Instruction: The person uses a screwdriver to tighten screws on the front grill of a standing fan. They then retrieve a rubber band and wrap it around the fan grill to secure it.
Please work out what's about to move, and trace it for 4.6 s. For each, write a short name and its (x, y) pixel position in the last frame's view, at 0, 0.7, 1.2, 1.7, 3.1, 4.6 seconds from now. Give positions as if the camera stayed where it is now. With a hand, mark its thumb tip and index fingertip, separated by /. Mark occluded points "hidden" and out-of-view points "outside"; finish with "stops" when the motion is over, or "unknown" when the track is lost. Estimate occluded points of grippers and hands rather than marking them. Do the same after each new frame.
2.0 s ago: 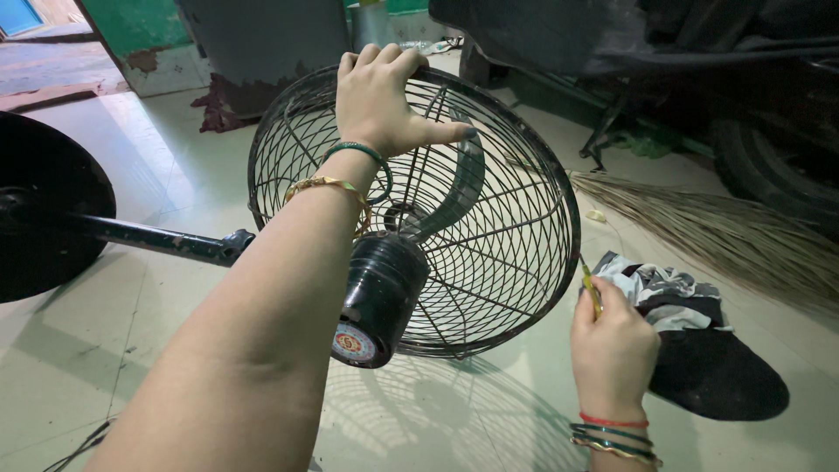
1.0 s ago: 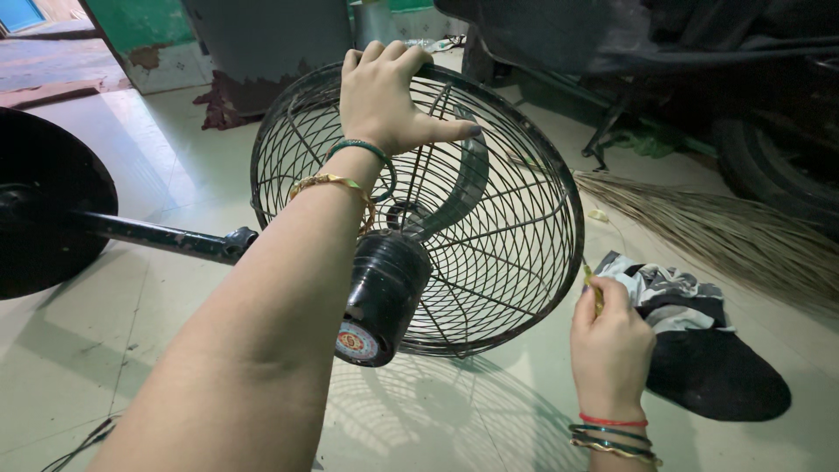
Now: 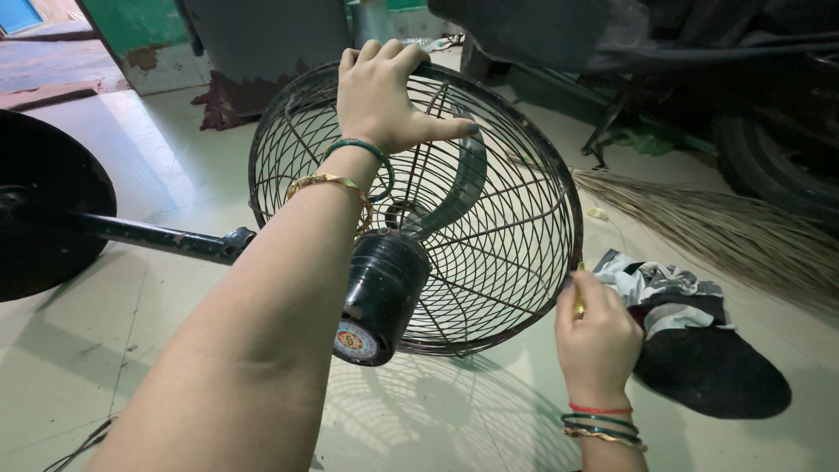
yellow-handled screwdriver: (579, 288) (580, 286) (589, 282) (585, 283) (598, 285) (595, 283)
right hand: (571, 282)/(578, 277) (569, 273)/(580, 273) (572, 284)/(582, 266) (572, 281)/(587, 267) (588, 279)/(600, 278) (591, 288)/(599, 275)

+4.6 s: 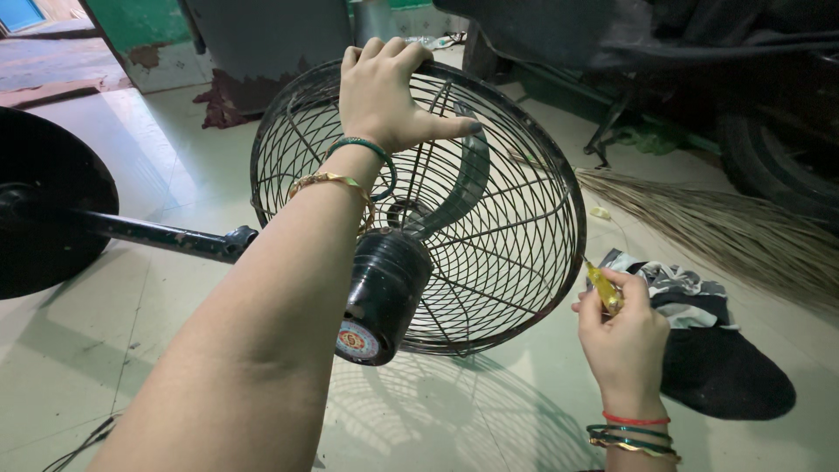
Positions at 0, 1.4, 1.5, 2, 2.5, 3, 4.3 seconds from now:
right hand: (594, 288)/(603, 275) (589, 288)/(600, 280) (589, 287)/(599, 280) (586, 285)/(599, 282) (577, 287)/(598, 286) (590, 290)/(596, 274) (593, 299)/(600, 297)

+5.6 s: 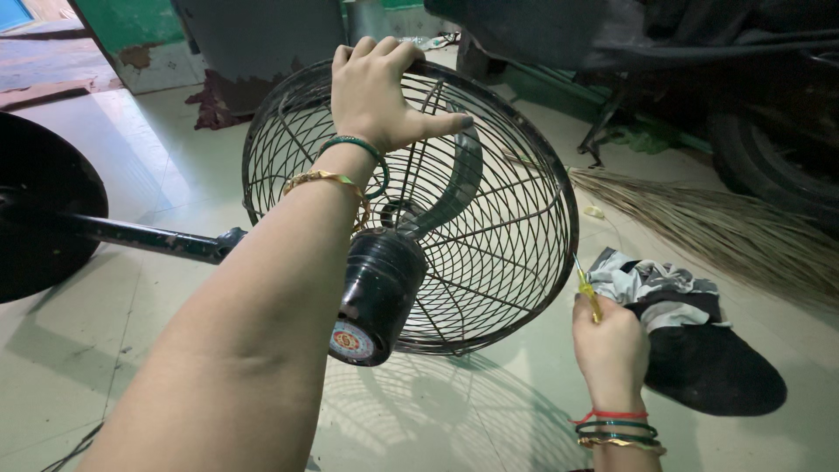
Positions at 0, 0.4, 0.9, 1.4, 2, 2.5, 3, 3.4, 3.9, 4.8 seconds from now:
right hand: (581, 295)/(583, 307) (582, 297)/(587, 309) (589, 293)/(571, 301) (570, 293)/(595, 288) (593, 296)/(598, 281) (591, 297)/(590, 283) (591, 302)/(587, 280) (576, 292)/(582, 299) (581, 291)/(592, 290) (585, 285)/(593, 282)

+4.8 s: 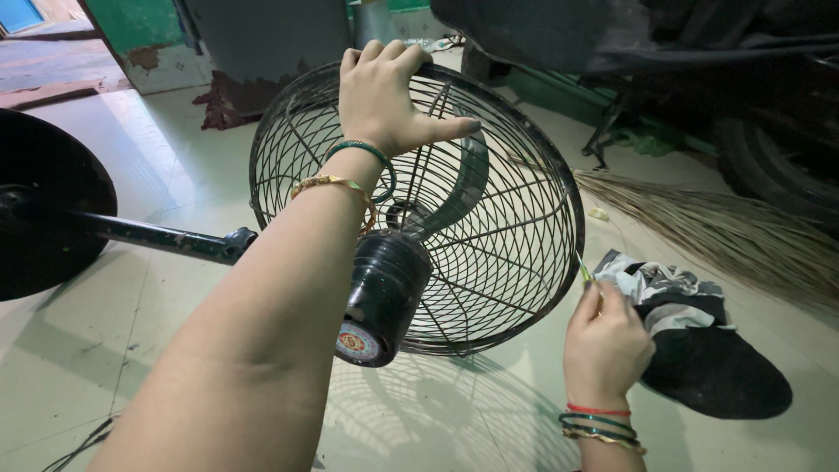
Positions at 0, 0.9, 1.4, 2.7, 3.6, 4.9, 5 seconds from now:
black pedestal fan: (389, 248) (386, 247) (387, 248) (375, 250) (329, 254) (375, 263) (373, 262)
yellow-handled screwdriver: (587, 277) (589, 283) (591, 275) (616, 256) (517, 164) (536, 172) (535, 167)
left hand: (473, 133)/(420, 66) (469, 132)/(419, 67) (470, 133)/(418, 68) (444, 140)/(414, 60) (416, 238)/(341, 159) (397, 323)/(343, 277) (397, 324)/(342, 278)
right hand: (590, 287)/(598, 284) (587, 302)/(605, 291) (595, 287)/(600, 276) (610, 284)/(608, 267) (530, 144)/(537, 160) (548, 147)/(553, 161) (547, 148)/(552, 163)

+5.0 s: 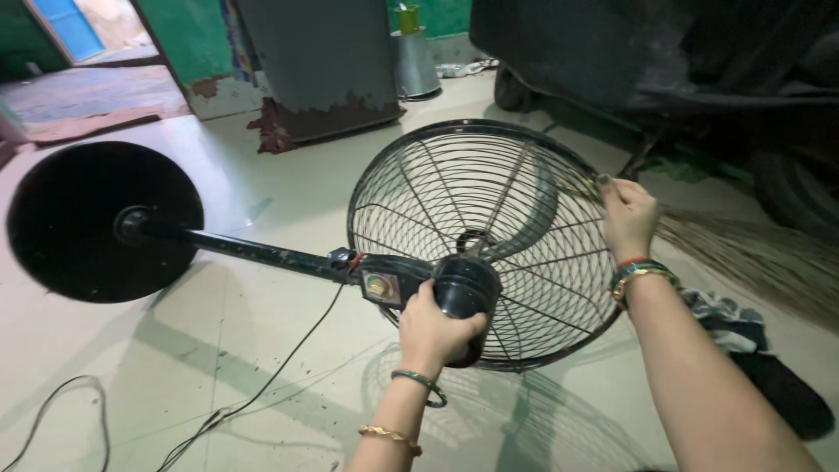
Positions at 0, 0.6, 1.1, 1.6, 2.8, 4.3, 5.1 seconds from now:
black pedestal fan: (452, 269) (440, 278) (440, 274) (442, 274) (452, 299) (445, 287) (446, 292)
yellow-handled screwdriver: (590, 194) (591, 191) (580, 186) (573, 210) (586, 270) (609, 358) (604, 358)
left hand: (481, 319)/(429, 281) (475, 345)/(422, 315) (474, 339)/(434, 308) (475, 337)/(434, 304) (478, 354)/(459, 325) (428, 307)/(426, 298) (417, 316)/(428, 302)
right hand: (603, 179)/(604, 191) (566, 221)/(602, 198) (558, 230)/(594, 206) (550, 264)/(583, 233) (551, 330)/(588, 298) (595, 379)/(596, 376) (592, 380)/(588, 362)

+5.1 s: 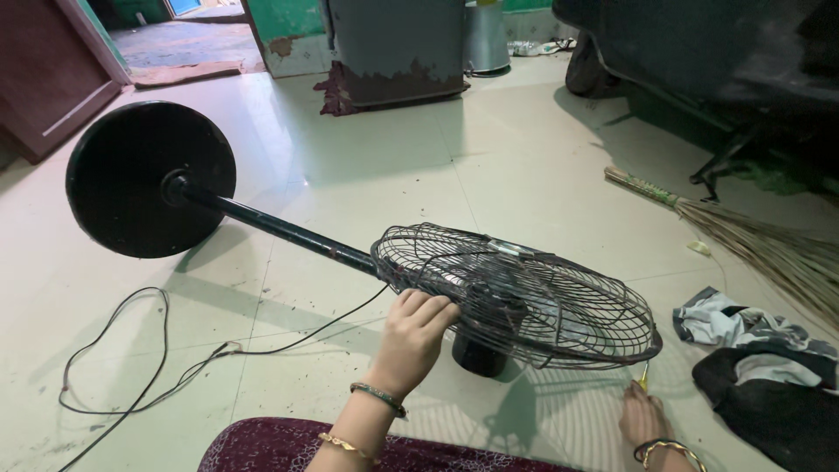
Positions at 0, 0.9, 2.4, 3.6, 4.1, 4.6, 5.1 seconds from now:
black pedestal fan: (475, 299) (453, 334) (807, 318) hidden hidden hidden hidden
yellow-handled screwdriver: (644, 382) outside hidden hidden hidden hidden hidden
left hand: (441, 320)/(454, 308) (445, 360)/(444, 285) outside outside unknown
right hand: (627, 402)/(624, 382) (598, 412)/(625, 340) outside unknown

